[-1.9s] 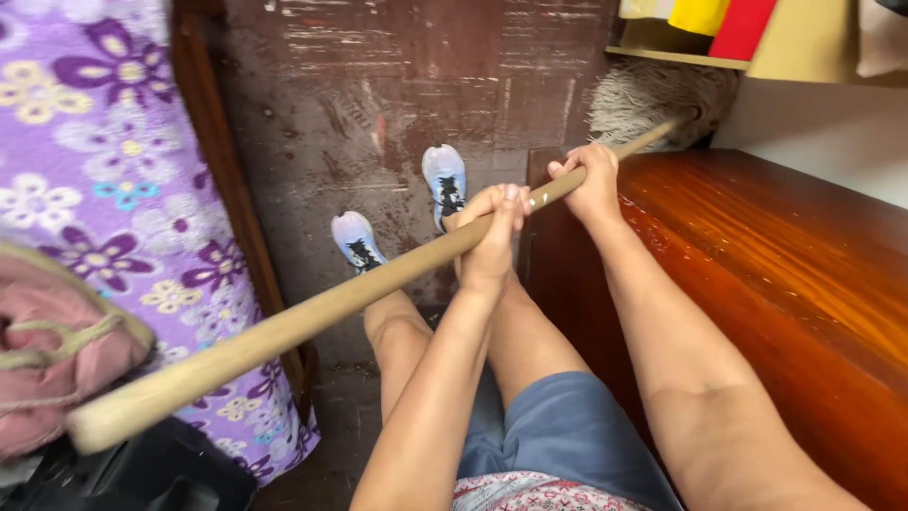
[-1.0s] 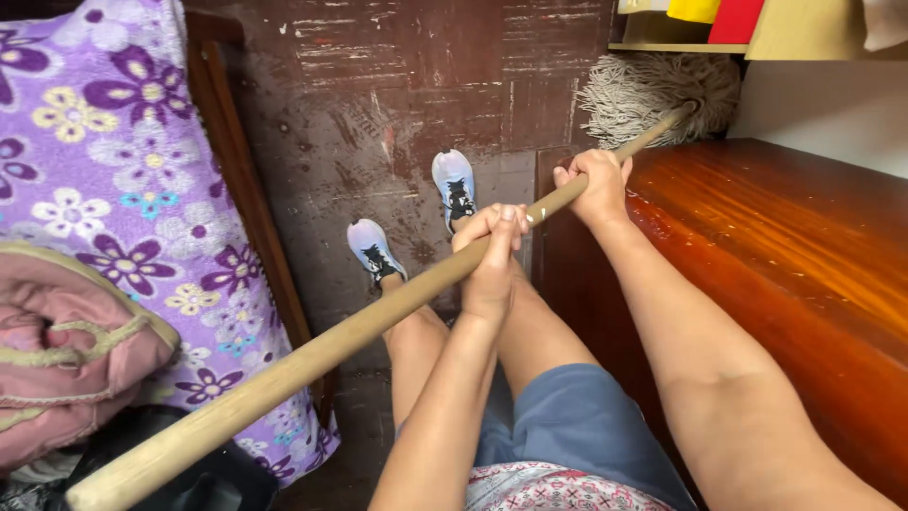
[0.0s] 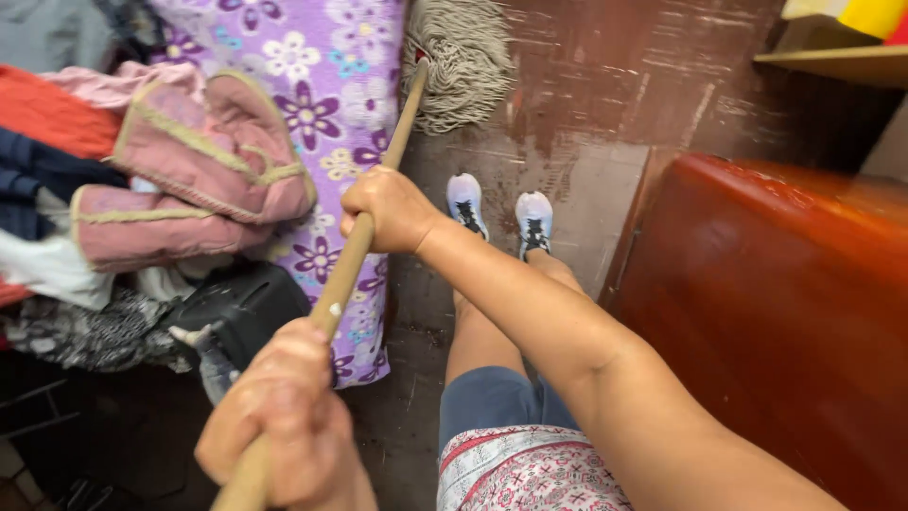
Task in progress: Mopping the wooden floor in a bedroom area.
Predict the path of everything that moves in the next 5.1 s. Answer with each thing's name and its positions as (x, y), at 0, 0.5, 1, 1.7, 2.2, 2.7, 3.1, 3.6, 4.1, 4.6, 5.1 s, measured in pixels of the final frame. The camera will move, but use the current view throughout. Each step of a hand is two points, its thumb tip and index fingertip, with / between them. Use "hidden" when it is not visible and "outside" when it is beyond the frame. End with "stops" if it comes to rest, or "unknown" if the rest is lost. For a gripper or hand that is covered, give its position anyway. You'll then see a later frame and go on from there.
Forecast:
string mop with wooden handle: (394, 153) (599, 181) (366, 188) (535, 221) (374, 295) (457, 306) (510, 316) (327, 374) (495, 354) (606, 392) (626, 339)
left hand: (281, 392)/(297, 425) (456, 285)/(457, 323) (241, 433)/(254, 469) (355, 325)/(363, 357) (209, 507)/outside outside (370, 437)/(368, 464) outside outside (536, 502)/outside (551, 501)/outside
right hand: (348, 222)/(363, 223) (516, 207)/(535, 224) (324, 239)/(337, 244) (460, 248)/(473, 255) (330, 309)/(338, 313) (383, 331)/(393, 330) (455, 311)/(466, 322) (290, 398)/(301, 399) (416, 356)/(422, 359) (513, 341)/(520, 356) (532, 289)/(538, 306)

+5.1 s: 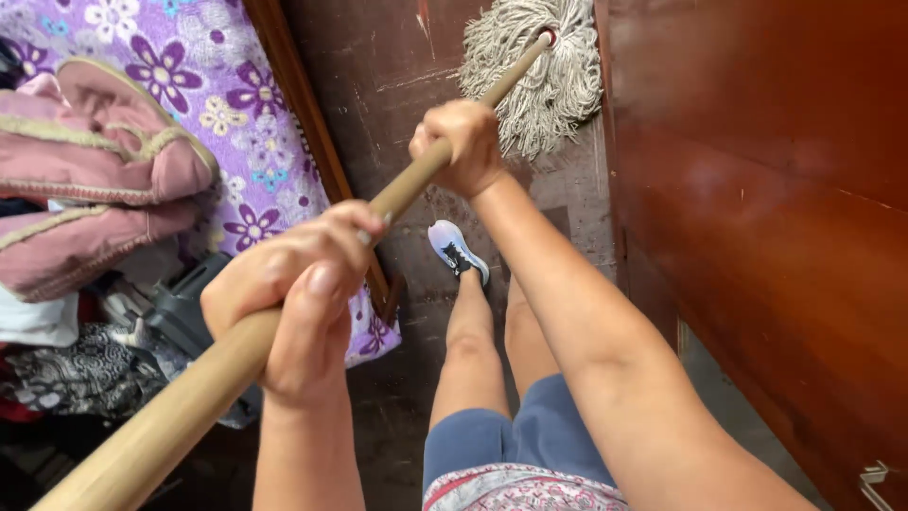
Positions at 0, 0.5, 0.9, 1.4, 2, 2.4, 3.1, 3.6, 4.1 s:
string mop with wooden handle: (494, 95) (423, 152) (233, 185) (269, 346) (326, 427) (247, 356) (430, 237) (299, 332) (382, 337)
left hand: (338, 277)/(313, 327) (262, 348)/(231, 390) (149, 434)/(170, 466) outside outside outside (287, 403)/(299, 423) outside outside
right hand: (421, 133)/(437, 151) (378, 183)/(392, 199) (233, 240)/(247, 242) (278, 374)/(292, 375) (310, 424)/(321, 426) (270, 355)/(280, 356) (413, 263)/(427, 268) (299, 372)/(307, 370) (380, 366)/(387, 365)

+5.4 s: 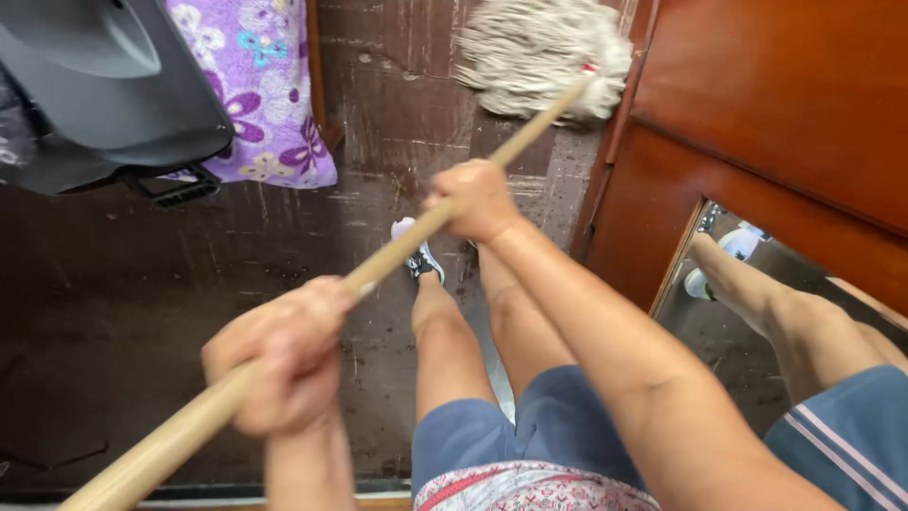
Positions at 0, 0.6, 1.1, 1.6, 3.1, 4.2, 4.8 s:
string mop with wooden handle: (508, 152) (252, 285) (438, 277) (321, 356) (566, 319) (572, 215) (375, 351)
left hand: (275, 366)/(278, 397) outside outside outside (497, 363)/(473, 395) (407, 408)/(399, 445) outside
right hand: (428, 200)/(438, 205) (214, 336)/(227, 338) (372, 294)/(383, 298) (285, 361)/(298, 363) (493, 289)/(499, 302) (476, 213)/(489, 230) (315, 341)/(329, 352)

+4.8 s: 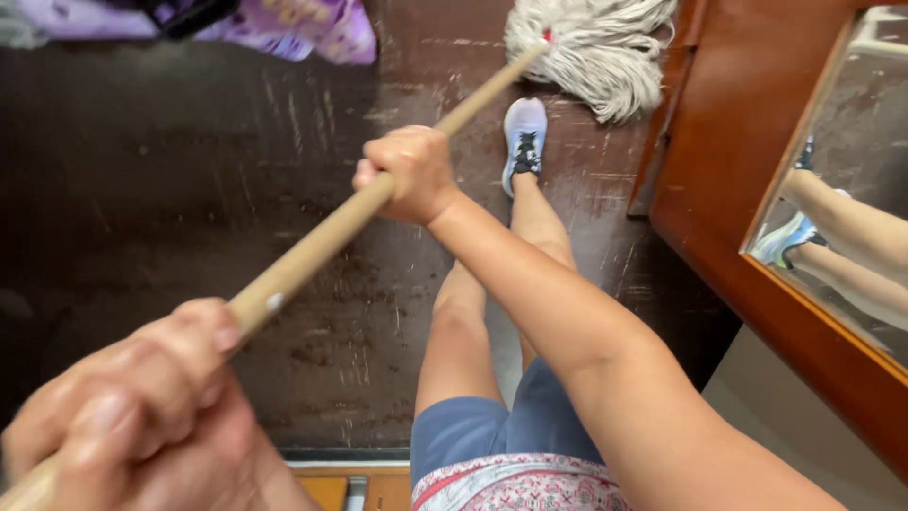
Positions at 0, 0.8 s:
string mop with wooden handle: (457, 119) (551, 233)
left hand: (121, 418)/(149, 459) (388, 407)/(389, 433)
right hand: (367, 168)/(386, 182) (490, 251)/(501, 253)

